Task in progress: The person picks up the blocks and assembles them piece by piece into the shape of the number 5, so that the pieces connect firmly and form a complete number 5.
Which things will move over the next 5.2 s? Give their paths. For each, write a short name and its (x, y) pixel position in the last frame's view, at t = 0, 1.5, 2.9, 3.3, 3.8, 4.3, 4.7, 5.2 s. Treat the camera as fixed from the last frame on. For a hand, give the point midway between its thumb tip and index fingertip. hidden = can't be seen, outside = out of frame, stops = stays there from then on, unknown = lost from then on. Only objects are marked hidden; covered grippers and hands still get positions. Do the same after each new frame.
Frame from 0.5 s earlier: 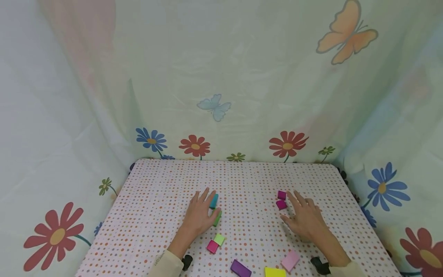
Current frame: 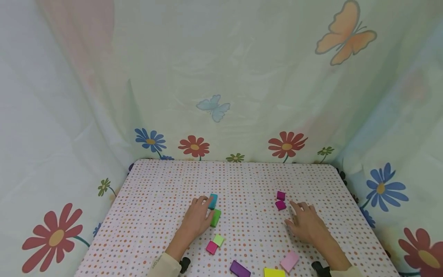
green rectangular block: (215, 218) (215, 217) (224, 215) (227, 215) (232, 213) (235, 211) stops
long natural wood block: hidden (298, 223) (286, 220) (275, 216) (261, 210) (254, 206) (251, 205) (250, 204)
left hand: (223, 204) (225, 217) (234, 216) (237, 215) (241, 213) (245, 211) stops
right hand: (298, 212) (309, 223) (298, 225) (288, 220) (274, 211) (268, 207) (263, 206) (263, 205)

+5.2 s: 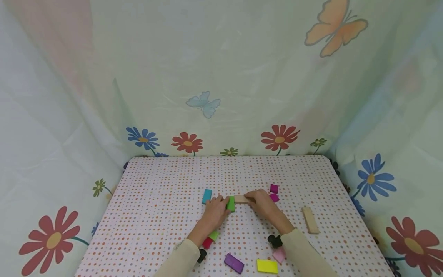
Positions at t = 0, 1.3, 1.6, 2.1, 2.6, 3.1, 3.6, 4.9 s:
teal rectangular block: (207, 196) (207, 196) (207, 196) (207, 196) (207, 197) (206, 200) (207, 203) (227, 220)
long natural wood block: (310, 220) (310, 220) (310, 220) (310, 220) (310, 220) (310, 220) (305, 219) (275, 219)
left hand: (240, 204) (237, 203) (236, 200) (220, 194) (217, 196) (216, 200) (216, 202) (236, 221)
right hand: (256, 199) (264, 199) (265, 198) (285, 194) (321, 207) (323, 221) (318, 222) (287, 221)

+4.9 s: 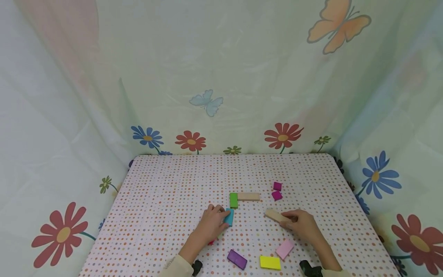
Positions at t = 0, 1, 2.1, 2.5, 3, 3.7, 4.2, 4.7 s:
long natural wood block: (278, 217) (267, 217) (251, 217) stops
right hand: (290, 219) (283, 217) (266, 214) (265, 214) (265, 213) (284, 199) (290, 195) (288, 194)

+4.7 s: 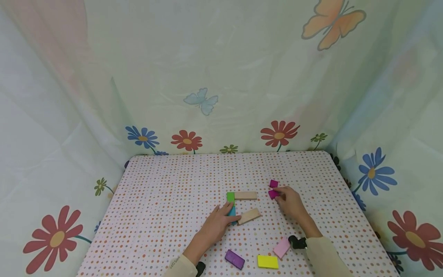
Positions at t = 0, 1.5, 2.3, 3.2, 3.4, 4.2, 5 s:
magenta cube: (273, 195) (261, 195) stops
magenta cube: (274, 184) (274, 184) (274, 184) (274, 184) (274, 184) (273, 186) (268, 202)
right hand: (285, 193) (272, 196) (274, 194) (287, 185) (287, 185) (285, 187) (280, 203)

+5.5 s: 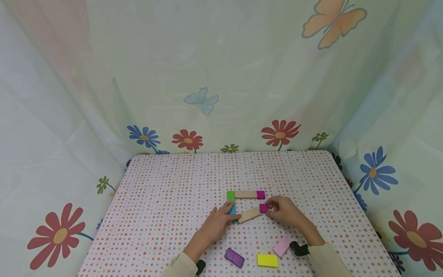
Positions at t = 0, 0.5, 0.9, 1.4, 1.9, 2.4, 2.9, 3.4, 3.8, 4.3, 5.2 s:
light pink rectangular block: (282, 246) (282, 246) (282, 246) (282, 246) (282, 246) (281, 246) (281, 244) (274, 238) (271, 233) (268, 231) (266, 223)
right hand: (275, 210) (275, 211) (276, 208) (291, 218) (292, 241) (288, 248) (288, 246) (283, 240) (280, 235) (277, 234) (275, 227)

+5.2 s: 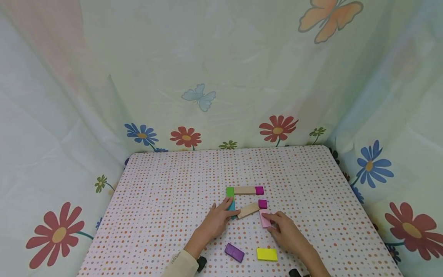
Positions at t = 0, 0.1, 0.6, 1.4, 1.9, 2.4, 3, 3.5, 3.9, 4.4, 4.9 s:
yellow rectangular block: (267, 254) (267, 254) (267, 254) (267, 254) (267, 252) (266, 243) (266, 237) stops
right hand: (274, 222) (274, 222) (275, 221) (277, 252) (279, 255) (277, 245) (277, 238) (278, 236) (279, 236) (281, 235) (275, 240)

